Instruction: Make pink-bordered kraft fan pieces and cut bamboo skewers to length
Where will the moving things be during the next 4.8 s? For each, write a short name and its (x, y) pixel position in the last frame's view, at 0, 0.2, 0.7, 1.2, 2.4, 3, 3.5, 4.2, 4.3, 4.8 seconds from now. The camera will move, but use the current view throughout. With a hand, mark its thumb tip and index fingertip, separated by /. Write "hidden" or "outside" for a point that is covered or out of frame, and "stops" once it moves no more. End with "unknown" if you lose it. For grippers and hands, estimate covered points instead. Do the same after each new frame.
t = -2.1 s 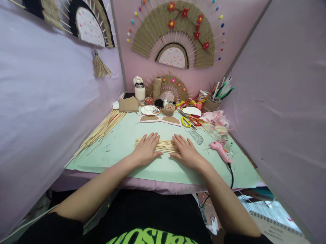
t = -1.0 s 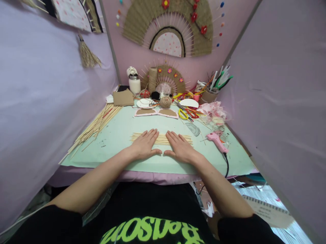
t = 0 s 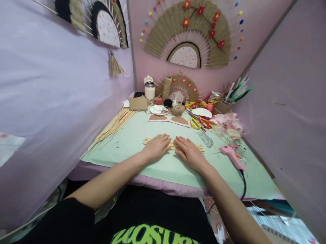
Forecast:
bundle of bamboo skewers: (172, 145) (172, 146) (172, 146) (170, 144) (193, 147) (173, 145) stops
clear plastic protractor: (205, 140) (205, 140) (205, 140) (205, 140) (210, 139) (135, 130) (144, 133) stops
left hand: (171, 148)/(171, 139) (174, 157)/(171, 138) unknown
right hand: (176, 151)/(173, 139) (172, 158)/(173, 140) (171, 159)/(173, 141) (171, 155)/(173, 139) (170, 159)/(173, 140) (171, 158)/(173, 139) unknown

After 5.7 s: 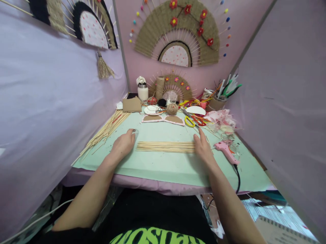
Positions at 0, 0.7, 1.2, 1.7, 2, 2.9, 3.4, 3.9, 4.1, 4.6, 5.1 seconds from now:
right hand: (193, 135)/(196, 127) (152, 156)/(160, 138) (150, 156)/(156, 138) unknown

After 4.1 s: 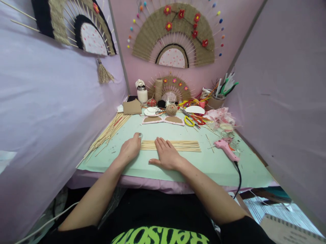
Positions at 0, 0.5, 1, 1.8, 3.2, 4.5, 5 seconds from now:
clear plastic protractor: (140, 137) (140, 137) (141, 136) (130, 138) stops
left hand: (140, 138)/(139, 136) (140, 138)/(139, 136) (139, 138)/(139, 135) (157, 153)/(155, 139) (170, 159)/(164, 139) (173, 163)/(166, 141) (172, 163)/(165, 141)

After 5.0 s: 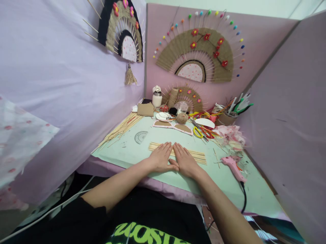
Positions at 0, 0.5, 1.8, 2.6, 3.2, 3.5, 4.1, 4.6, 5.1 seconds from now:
clear plastic protractor: (141, 137) (141, 137) (141, 137) (142, 136) (143, 136) (144, 136) (148, 137) (151, 137) (151, 137)
right hand: (170, 159)/(173, 145) (170, 159)/(173, 145) (177, 158)/(185, 144) unknown

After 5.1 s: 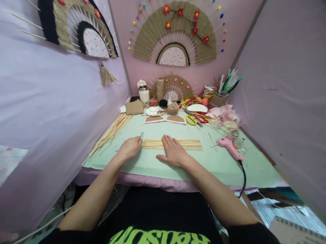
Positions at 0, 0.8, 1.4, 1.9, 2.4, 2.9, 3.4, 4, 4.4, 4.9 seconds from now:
clear plastic protractor: (142, 136) (141, 137) (141, 137) (142, 137) (142, 136) (132, 134) stops
left hand: (142, 139)/(140, 145) (140, 139)/(139, 145) (141, 140)/(140, 145) (141, 140)/(140, 145) (141, 140)/(140, 145) (131, 133)/(130, 140) (155, 143)/(150, 129) (165, 154)/(159, 138) stops

